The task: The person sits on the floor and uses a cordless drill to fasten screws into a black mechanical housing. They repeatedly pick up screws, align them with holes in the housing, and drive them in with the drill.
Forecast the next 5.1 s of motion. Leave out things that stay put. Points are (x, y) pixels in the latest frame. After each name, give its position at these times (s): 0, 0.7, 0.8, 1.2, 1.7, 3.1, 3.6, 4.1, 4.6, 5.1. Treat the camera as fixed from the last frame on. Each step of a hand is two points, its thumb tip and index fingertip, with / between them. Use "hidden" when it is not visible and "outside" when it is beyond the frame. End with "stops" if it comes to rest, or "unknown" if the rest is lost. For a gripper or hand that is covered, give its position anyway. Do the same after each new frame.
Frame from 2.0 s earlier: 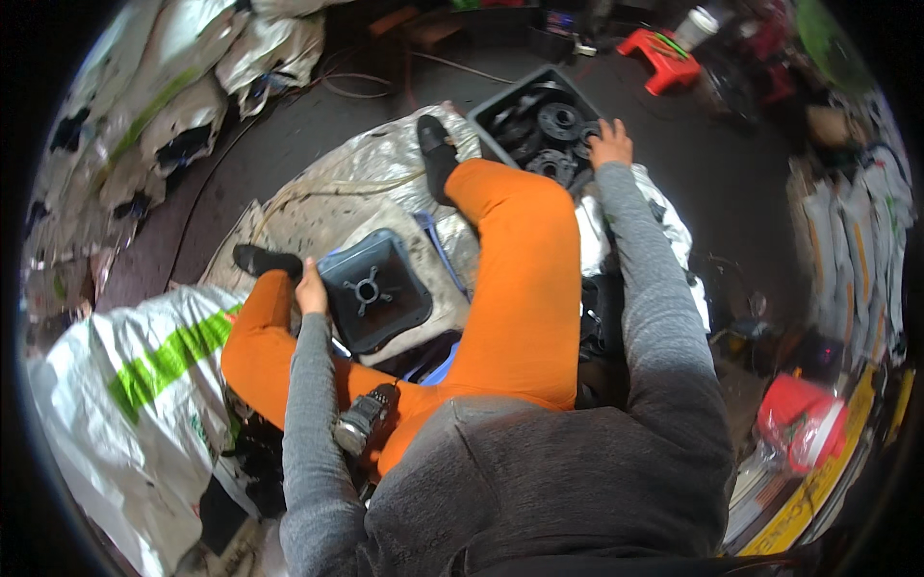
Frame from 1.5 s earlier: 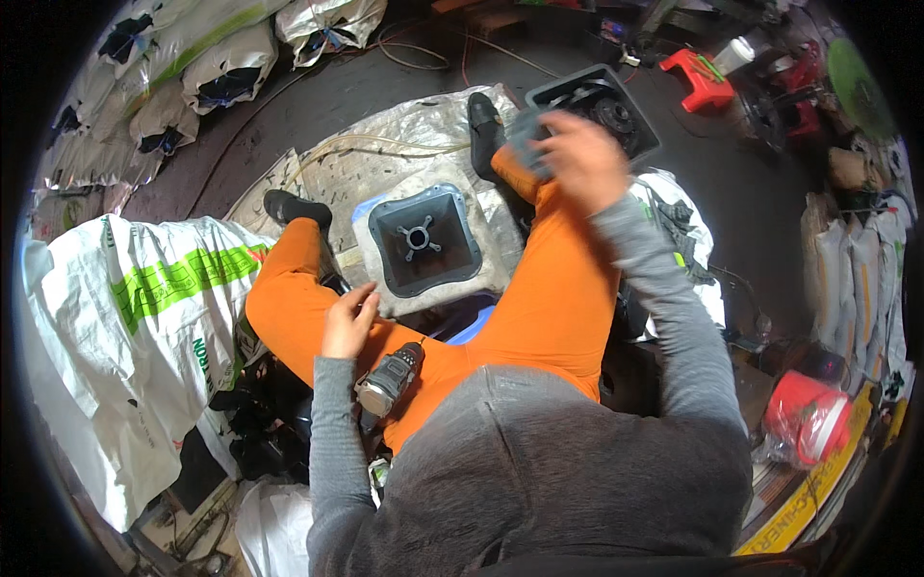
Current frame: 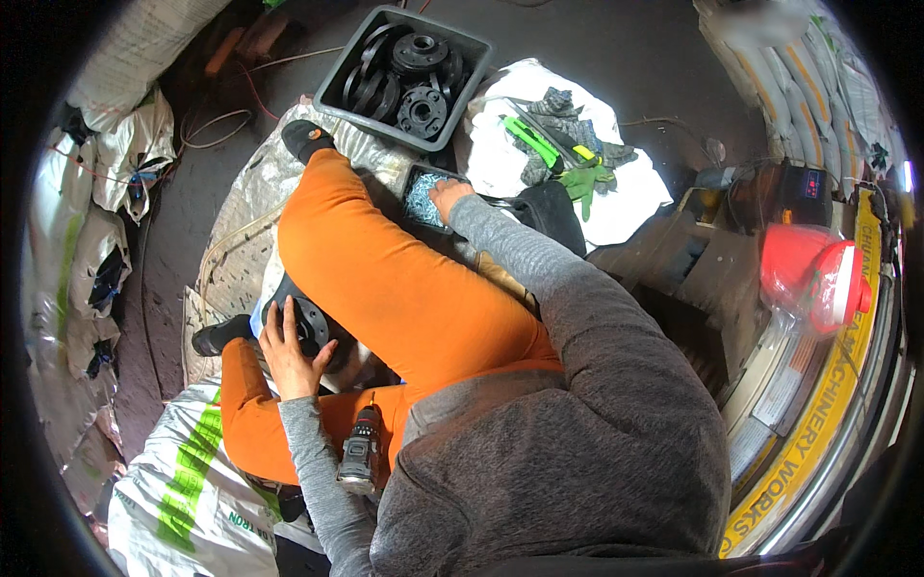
handful of silver screws: hidden hidden hidden (445, 200) (452, 193) (329, 353) (338, 347) (361, 285) hidden hidden
silver screw: hidden hidden hidden hidden hidden hidden (330, 389) (280, 341) (285, 334) (279, 343)
left hand: (324, 350)/(288, 300) (303, 410)/(269, 396) (304, 408)/(273, 393) (305, 404)/(277, 387) (307, 401)/(285, 383) (330, 401)/(316, 386) (326, 396)/(321, 383) (279, 349)/(275, 344) (292, 345)/(281, 333) (281, 348)/(268, 336)
right hand: (445, 213)/(436, 195) (442, 211)/(440, 191) (443, 209)/(442, 190) (437, 193)/(439, 190) (445, 176)/(444, 183) (303, 341)/(290, 352) (315, 327)/(301, 332) (336, 265)/(326, 267) (328, 274)/(326, 277) (303, 310)/(314, 310)

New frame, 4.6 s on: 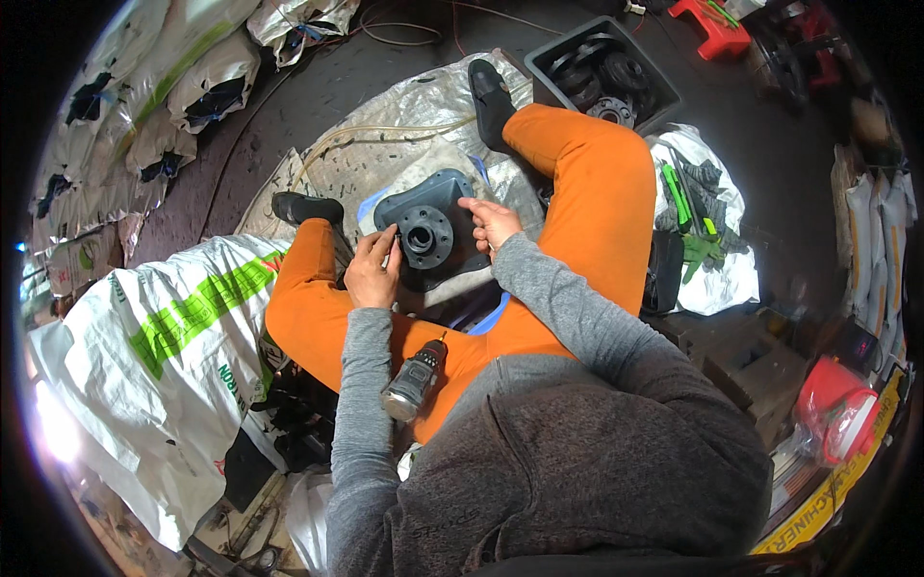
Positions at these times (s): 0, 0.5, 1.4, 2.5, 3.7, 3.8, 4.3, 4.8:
cordless drill: (414, 379) (414, 379) (414, 379) (414, 379) (318, 310) (328, 296) (336, 269) (326, 227)
left hand: (396, 245)/(393, 228) (387, 241)/(381, 223) (380, 234)/(386, 234) (386, 223)/(399, 223) (342, 352)/(332, 332) (347, 338)/(337, 315) (346, 308)/(338, 284) (335, 263)/(332, 270)
right hand: (467, 203)/(458, 206) (427, 220)/(434, 227) (421, 227)/(431, 233) (431, 221)/(448, 224) (429, 225)/(448, 224) stops

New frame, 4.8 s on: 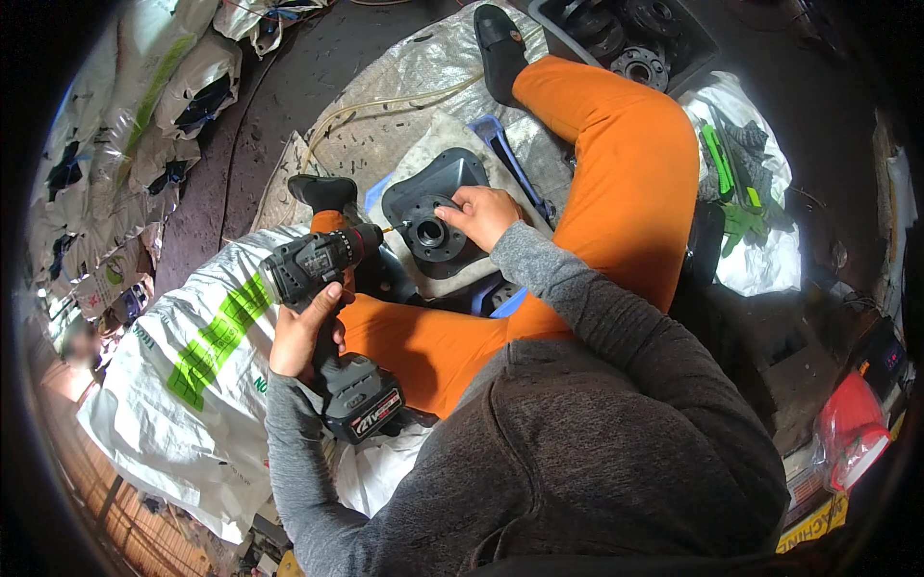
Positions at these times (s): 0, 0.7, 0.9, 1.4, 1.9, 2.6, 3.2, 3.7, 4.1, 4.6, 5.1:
cordless drill: (318, 263) (356, 270) (355, 265) (374, 373) (397, 375) (384, 394) (355, 345) (371, 310) (382, 293) (381, 306) (381, 292)
handful of silver screws: hidden hidden hidden (491, 224) (483, 255) (493, 288) (493, 253) (493, 230) (493, 235) (485, 225) (486, 232)
silver screw: hidden hidden hidden hidden hidden (454, 281) (410, 271) (419, 259) (426, 249) (428, 254) hidden
left hand: (339, 286)/(340, 286) (351, 333)/(349, 293) (355, 319)/(356, 281) (395, 373)/(392, 352) (417, 375)/(411, 356) (400, 400)/(398, 381) (380, 362)/(374, 338) (373, 360)/(371, 322) (391, 338)/(396, 299) (382, 341)/(384, 309) (385, 349)/(382, 315)
right hand: (438, 216)/(459, 208) (438, 220)/(459, 215) (441, 220)/(462, 214) (480, 184)/(450, 199) (472, 214)/(436, 231) (460, 268)/(453, 266) (485, 216)/(477, 215) (458, 226)/(462, 225) (459, 231)/(464, 230) (453, 226)/(460, 228) (453, 231)/(456, 233)

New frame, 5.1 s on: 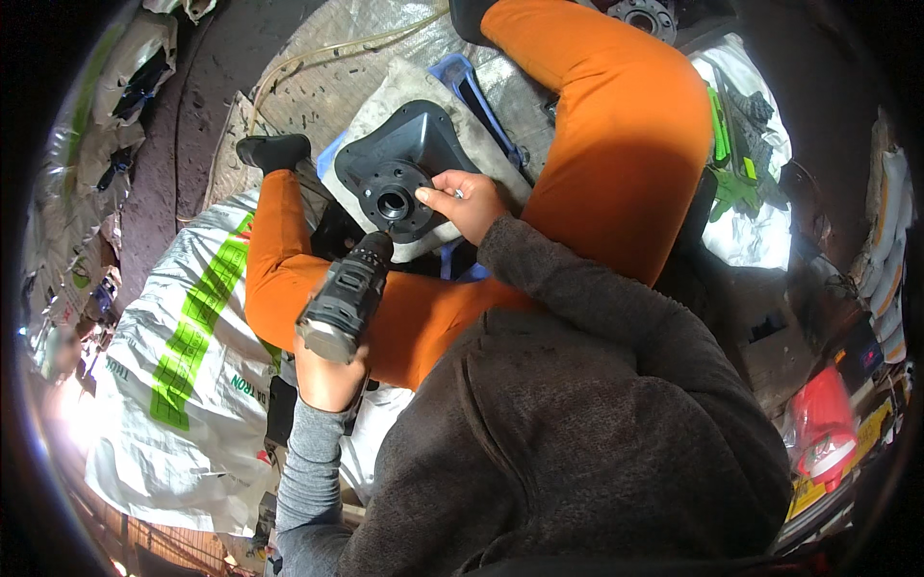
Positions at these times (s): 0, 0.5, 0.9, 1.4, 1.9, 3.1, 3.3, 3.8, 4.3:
cordless drill: (344, 299) (355, 354) (377, 352) (356, 360) (351, 352) (348, 308) (343, 309) (350, 298) (339, 296)
handful of silver screws: (456, 193) (485, 191) (471, 245) (477, 254) (471, 248) (462, 194) hidden hidden hidden
silver screw: hidden hidden hidden (432, 249) (430, 252) (419, 213) (418, 207) (416, 210) (412, 215)
left hand: (357, 340)/(348, 305) (391, 380)/(380, 359) (400, 374)/(392, 355) (386, 385)/(379, 367) (375, 381)/(371, 363) (358, 353)/(357, 322) (352, 349)/(349, 319) (365, 335)/(362, 303) (364, 339)/(360, 306)
right hand: (419, 195)/(422, 195) (454, 163)/(435, 167) (448, 196)/(412, 229) (440, 240)/(427, 236) (437, 237)/(426, 229) (425, 195)/(428, 185) (429, 212)/(422, 196) (424, 213)/(418, 204) (421, 213)/(418, 207)

